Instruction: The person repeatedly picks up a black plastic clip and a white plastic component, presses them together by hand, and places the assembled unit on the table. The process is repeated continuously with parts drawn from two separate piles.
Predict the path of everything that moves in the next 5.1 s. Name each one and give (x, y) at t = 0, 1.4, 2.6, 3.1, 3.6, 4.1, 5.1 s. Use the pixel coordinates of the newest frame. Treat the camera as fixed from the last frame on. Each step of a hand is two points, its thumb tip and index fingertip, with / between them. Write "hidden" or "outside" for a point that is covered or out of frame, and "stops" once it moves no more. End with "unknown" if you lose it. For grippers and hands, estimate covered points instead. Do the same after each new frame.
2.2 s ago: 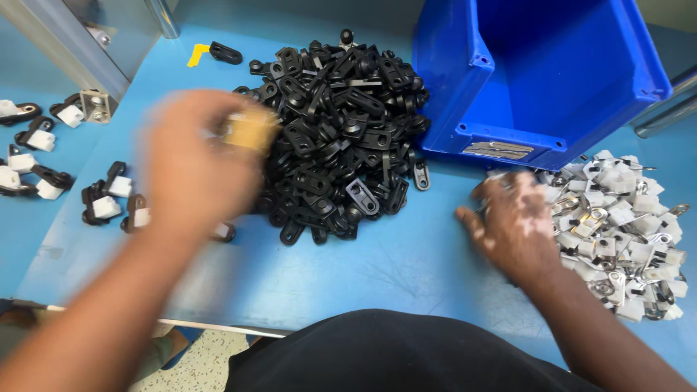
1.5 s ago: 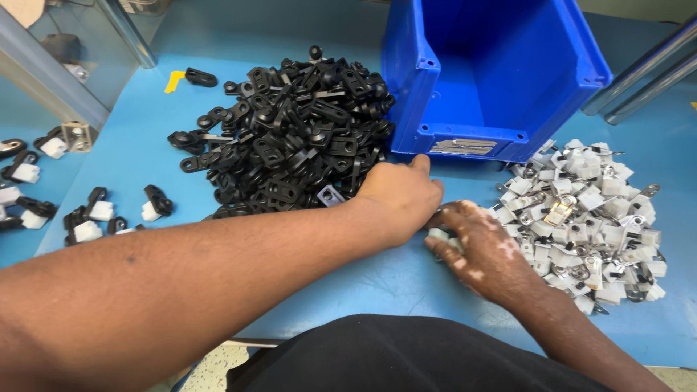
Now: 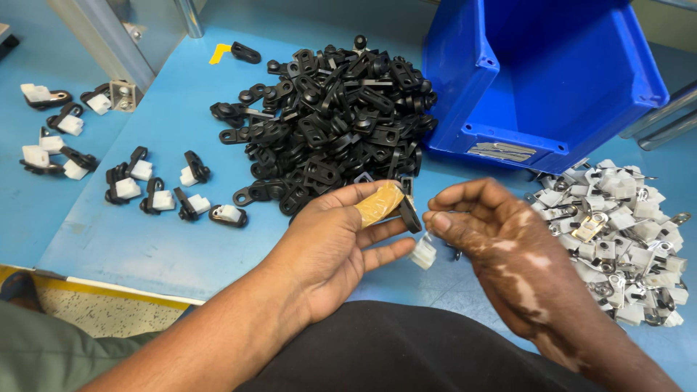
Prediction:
black plastic clip: (409, 213) (419, 190) (443, 174) (450, 133) (458, 84) (473, 87) hidden
white component with metal tab: (424, 253) (450, 173) (489, 133) (537, 104) (520, 111) (466, 141) (164, 168)
left hand: (377, 217)/(397, 186) (394, 176)/(414, 178) (446, 122)/(463, 92) (442, 115)/(444, 76) (436, 82)/(427, 31) (456, 75)/(459, 28) (160, 146)/(144, 135)
right hand: (433, 226)/(433, 212) (455, 190)/(448, 161) (477, 153)/(516, 115) (489, 120)/(558, 90) (478, 120)/(505, 93) (445, 157)/(502, 123) (468, 224)/(478, 202)

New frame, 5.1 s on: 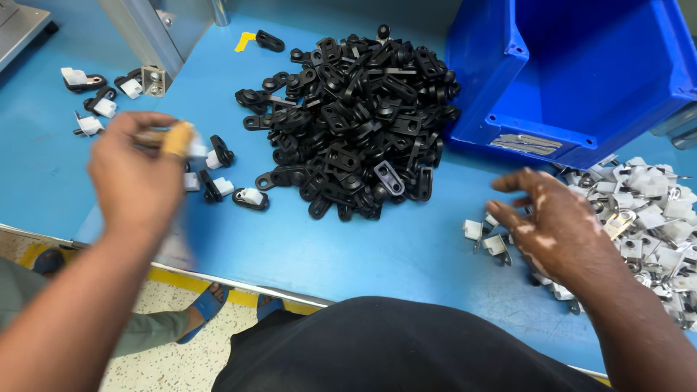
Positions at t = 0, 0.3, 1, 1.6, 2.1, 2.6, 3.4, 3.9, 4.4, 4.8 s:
white component with metal tab: (196, 147) (151, 120) stops
black plastic clip: (253, 98) (253, 98) (409, 203) (423, 169) (458, 158) (486, 134) (540, 116) (551, 94) (565, 65) (564, 65)
white component with metal tab: (492, 218) (487, 216) (459, 174) (471, 137) (486, 124) (540, 93) hidden hidden hidden hidden
left hand: (190, 128)/(174, 117) (227, 104)/(226, 82) (402, 168)/(421, 161) (397, 139)/(423, 161) (440, 137)/(451, 125) (458, 123)/(463, 88) (505, 89)/(512, 50) (491, 79)/(489, 27) (519, 47)/(525, 6) (482, 105)/(505, 46)
right hand: (487, 216)/(499, 196) (483, 224)/(485, 213) (468, 196)/(460, 168) (463, 159)/(476, 125) (477, 147)/(474, 118) (499, 125)/(561, 70) (544, 105)/(628, 72) (543, 96)/(564, 69) (517, 113)/(587, 80) (500, 116)/(584, 88)

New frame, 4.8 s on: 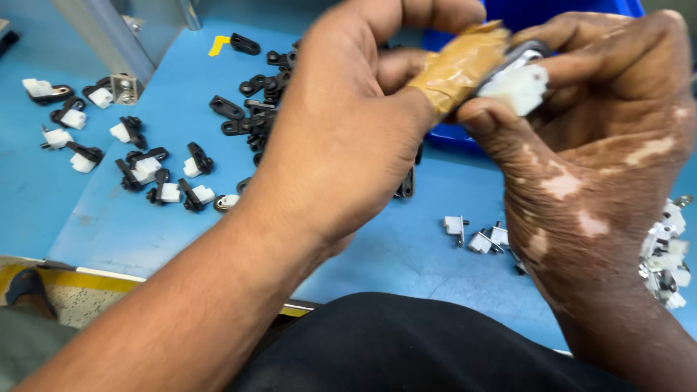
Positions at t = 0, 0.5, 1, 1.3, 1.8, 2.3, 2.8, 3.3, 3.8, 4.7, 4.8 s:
black plastic clip: (516, 57) (155, 119) (165, 129) (171, 134) stops
white component with metal tab: (514, 89) (166, 138) (177, 139) stops
black plastic clip: (227, 108) (227, 108) (227, 93) (320, 124) (409, 126) (445, 132) (452, 137) (480, 110) (477, 28) (415, 45) (421, 28)
white component with metal tab: (454, 225) (454, 225) (471, 178) (466, 149) (433, 105) hidden hidden hidden hidden (410, 83) (402, 77)
left hand: (452, 100)/(471, 41) (152, 118)/(141, 112) (224, 98)/(206, 83) (294, 142)/(302, 115) (372, 126)/(405, 136) (435, 119)/(456, 64) (459, 87)/(459, 69) (457, 78)/(456, 51) (436, 48)/outside (404, 46)/outside (390, 77)/(395, 28)
right hand: (469, 109)/(548, 79) (437, 249)/(445, 209) (473, 196)/(465, 181) (466, 177)/(467, 157) (439, 138)/(443, 107) (457, 102)/(454, 72) (477, 123)/(539, 73) (486, 84)/(564, 44) (513, 47)/(520, 46) (393, 121)/(471, 55) (380, 120)/(461, 58)

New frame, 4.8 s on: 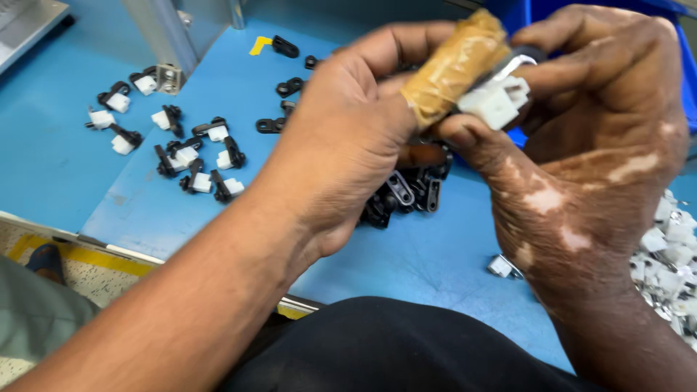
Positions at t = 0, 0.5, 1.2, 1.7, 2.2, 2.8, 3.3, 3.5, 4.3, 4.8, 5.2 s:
black plastic clip: (521, 57) (451, 53) hidden hidden hidden (138, 114) stops
white component with metal tab: (495, 101) (435, 95) hidden hidden hidden (142, 124) stops
black plastic clip: (285, 46) (285, 46) (285, 46) (284, 33) (444, 77) (542, 117) (507, 95) (486, 84) (471, 109) (422, 89) (373, 70)
white component with metal tab: hidden hidden (499, 267) (514, 240) (595, 167) (612, 119) (541, 89) (525, 83) (508, 62) (467, 57) (428, 52)
left hand: (450, 95)/(459, 49) (383, 60)/(388, 15) (161, 68)/(152, 56) (267, 45)/(263, 29) (399, 59)/(410, 70) (506, 123)/(529, 130) (476, 95)/(495, 101) (456, 93)/(481, 100) (438, 95)/(447, 31) (397, 94)/(394, 61) (338, 61)/(340, 37)
right hand: (440, 136)/(528, 85) (366, 118)/(444, 69) (491, 278)/(492, 259) (515, 251)/(512, 228) (578, 183)/(577, 176) (611, 130)/(623, 100) (548, 103)/(566, 66) (536, 89)/(556, 53) (494, 91)/(538, 32) (428, 96)/(501, 33) (374, 80)/(452, 38)

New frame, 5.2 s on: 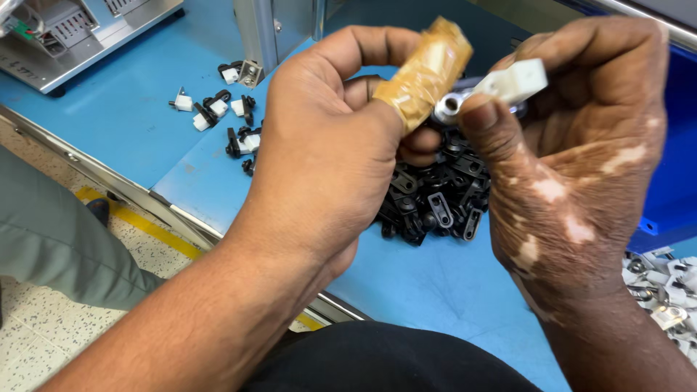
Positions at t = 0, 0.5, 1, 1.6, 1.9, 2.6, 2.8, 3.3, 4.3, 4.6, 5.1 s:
black plastic clip: (463, 89) hidden hidden (366, 72) (361, 60) (384, 71) (426, 79) (330, 81) (205, 83) stops
white component with metal tab: (515, 82) (482, 64) (462, 108) (339, 107) (330, 98) (381, 86) (429, 91) (220, 117) (196, 78) stops
black plastic clip: (333, 128) (333, 128) (333, 128) (333, 128) (333, 128) (333, 128) (333, 128) (333, 128) (466, 201) (485, 187) (523, 140)
white component with metal tab: hidden hidden hidden hidden hidden hidden hidden hidden (548, 191) (529, 175) (554, 136)
left hand: (431, 78)/(434, 58) (401, 72)/(391, 24) (429, 77)/(432, 36) (307, 93)/(311, 56) (289, 93)/(292, 60) (308, 65)/(355, 70) (378, 85)/(412, 80) (214, 107)/(211, 95) (462, 178)/(476, 168) (471, 155)/(485, 177) (512, 165)/(529, 132)
right hand: (464, 97)/(538, 73) (435, 70)/(454, 47) (443, 126)/(491, 103) (287, 138)/(336, 76) (281, 140)/(330, 72) (346, 108)/(415, 31) (392, 103)/(466, 25) (507, 290)/(520, 262) (559, 195)/(548, 175) (526, 196)/(539, 165) (537, 158)/(538, 133)

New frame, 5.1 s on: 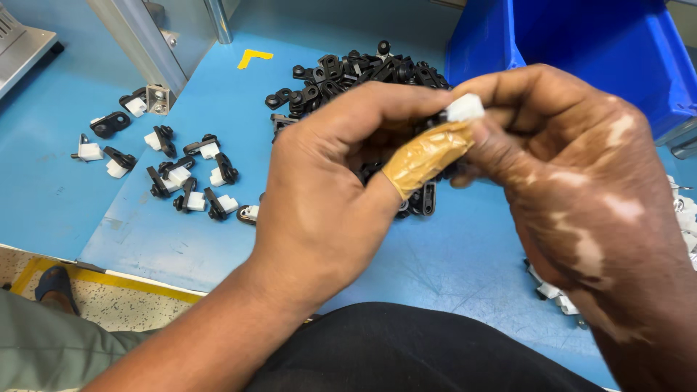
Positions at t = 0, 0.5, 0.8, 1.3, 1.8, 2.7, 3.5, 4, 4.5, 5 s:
black plastic clip: (439, 118) (414, 152) (406, 135) (372, 99) (330, 55) (286, 72) (126, 153) (126, 154) (125, 155) hidden
white component with metal tab: (465, 108) (451, 101) (448, 75) (443, 42) (350, 86) (298, 91) (140, 152) (134, 156) (128, 160) (129, 160)
left hand: (429, 151)/(438, 111) (411, 106)/(411, 84) (383, 104)/(382, 75) (349, 7)/outside (304, 29)/outside (237, 78)/(249, 42) (105, 137)/(96, 132) (137, 116)/(129, 104) (103, 141)/(99, 126) (150, 170)/(130, 162)
right hand: (456, 134)/(453, 106) (431, 123)/(489, 73) (421, 103)/(482, 50) (392, 57)/(419, 45) (315, 115)/(359, 67) (250, 132)/(310, 74) (304, 165)/(328, 122) (531, 232)/(547, 213) (462, 260)/(464, 238) (436, 252)/(437, 228)

